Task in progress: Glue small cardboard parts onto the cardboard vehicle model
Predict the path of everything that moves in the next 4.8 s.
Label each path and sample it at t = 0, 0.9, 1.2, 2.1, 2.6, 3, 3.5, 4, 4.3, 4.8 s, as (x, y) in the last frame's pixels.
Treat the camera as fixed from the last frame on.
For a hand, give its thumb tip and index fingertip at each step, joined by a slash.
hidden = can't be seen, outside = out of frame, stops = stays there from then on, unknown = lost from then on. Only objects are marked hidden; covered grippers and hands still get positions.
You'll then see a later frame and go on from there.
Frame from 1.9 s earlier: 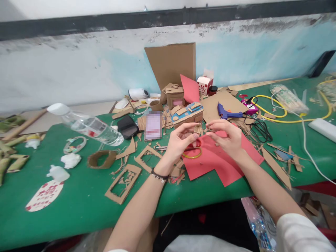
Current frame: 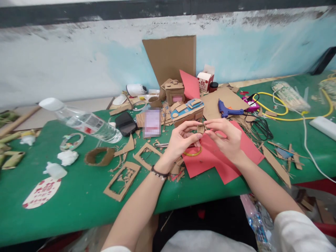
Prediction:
small folded cardboard piece: (201, 129) (199, 128) (198, 128) (200, 129) (197, 127) (195, 125) (195, 124) (198, 127) stops
left hand: (204, 136)/(200, 125) (202, 135)/(200, 124) (202, 134)/(200, 125) (202, 134)/(201, 127) (199, 133)/(197, 122) (199, 132)/(196, 122) (200, 132)/(196, 121) (202, 135)/(198, 123) (202, 134)/(197, 123) (200, 132)/(196, 121)
right hand: (206, 132)/(205, 128) (204, 134)/(201, 126) (206, 133)/(200, 126) (205, 134)/(201, 126) (204, 136)/(199, 130) (204, 137)/(197, 129) (204, 137)/(198, 128) (204, 133)/(200, 125) stops

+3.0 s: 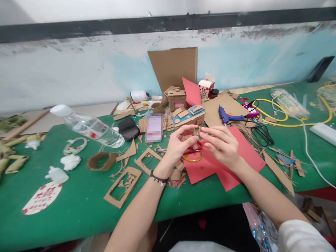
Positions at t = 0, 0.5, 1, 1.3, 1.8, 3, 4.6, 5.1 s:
small folded cardboard piece: (197, 131) (197, 130) (200, 133) (200, 133) (199, 131) (201, 133) (229, 124) (229, 124)
right hand: (205, 143)/(199, 135) (206, 142)/(200, 134) (206, 139)/(201, 131) (206, 138)/(201, 131) (205, 139)/(202, 129) (204, 140)/(202, 128) (220, 124)/(224, 119) (221, 123)/(225, 119)

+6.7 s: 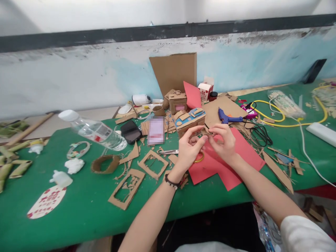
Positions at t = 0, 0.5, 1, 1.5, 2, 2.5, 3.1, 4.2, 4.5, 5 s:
left hand: (208, 136)/(204, 128) (208, 137)/(204, 127) (207, 137)/(205, 129) (208, 138)/(206, 129) (207, 137)/(206, 130) (206, 135)/(209, 135) (206, 139)/(209, 136) (208, 139)/(203, 127) (208, 139)/(203, 130) (209, 139)/(204, 131)
right hand: (209, 135)/(209, 131) (212, 133)/(207, 130) (209, 135)/(207, 132) (210, 135)/(207, 133) (210, 137)/(207, 133) (209, 139)/(206, 137) stops

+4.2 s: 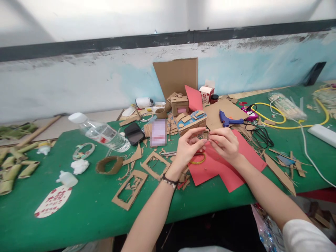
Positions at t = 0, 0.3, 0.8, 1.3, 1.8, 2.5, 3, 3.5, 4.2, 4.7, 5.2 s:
small folded cardboard piece: (205, 134) (205, 135) (205, 136) (207, 136) (206, 135) (205, 134) (193, 127) stops
blue hot glue gun: (227, 120) (227, 120) (227, 120) (227, 120) (227, 120) (224, 121) (236, 116) (225, 129) stops
left hand: (209, 140)/(205, 129) (209, 140)/(205, 131) (210, 140)/(206, 133) (207, 139)/(207, 134) (207, 139)/(206, 133) (209, 139)/(202, 132) (198, 130)/(190, 127) stops
right hand: (210, 140)/(208, 139) (210, 140)/(208, 137) (209, 140)/(208, 137) (211, 140)/(208, 138) (212, 139)/(208, 136) (232, 125)/(228, 117) (227, 121)/(226, 120) (224, 131)/(220, 138) (219, 132)/(219, 141) (219, 131)/(221, 142) (218, 132)/(222, 143)

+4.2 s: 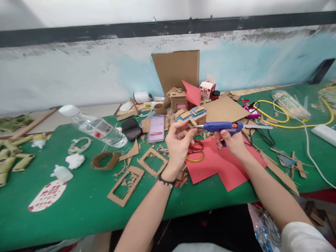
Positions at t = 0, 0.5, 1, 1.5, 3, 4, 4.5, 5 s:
small folded cardboard piece: (193, 123) (192, 124) (192, 124) (192, 123) (193, 123) (201, 127) stops
blue hot glue gun: (224, 128) (224, 128) (224, 127) (224, 127) (224, 127) (232, 126) stops
left hand: (198, 128)/(188, 124) (198, 128)/(188, 123) (197, 128)/(187, 124) (197, 128)/(187, 123) (196, 128)/(188, 125) (194, 135)/(200, 125) stops
right hand: (219, 129)/(219, 139) (219, 129)/(221, 140) (218, 129)/(222, 141) (219, 129)/(222, 140) (218, 129)/(222, 142) (230, 125)/(229, 139) (229, 125)/(231, 138) (229, 126)/(231, 137)

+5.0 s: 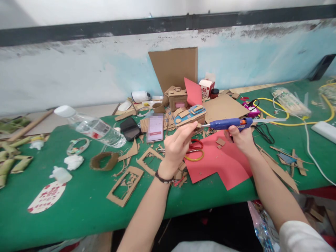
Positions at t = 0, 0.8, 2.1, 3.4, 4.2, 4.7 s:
blue hot glue gun: (231, 125) (232, 125) (233, 110) (235, 116) stops
left hand: (190, 133)/(198, 124) (189, 134)/(198, 125) (194, 130)/(191, 120) (200, 136)/(197, 127) (202, 137)/(200, 128) (201, 137)/(202, 130)
right hand: (228, 125)/(230, 136) (228, 124)/(232, 136) (232, 118)/(233, 106) (203, 134)/(203, 129) (206, 133)/(205, 132) (206, 133)/(205, 132)

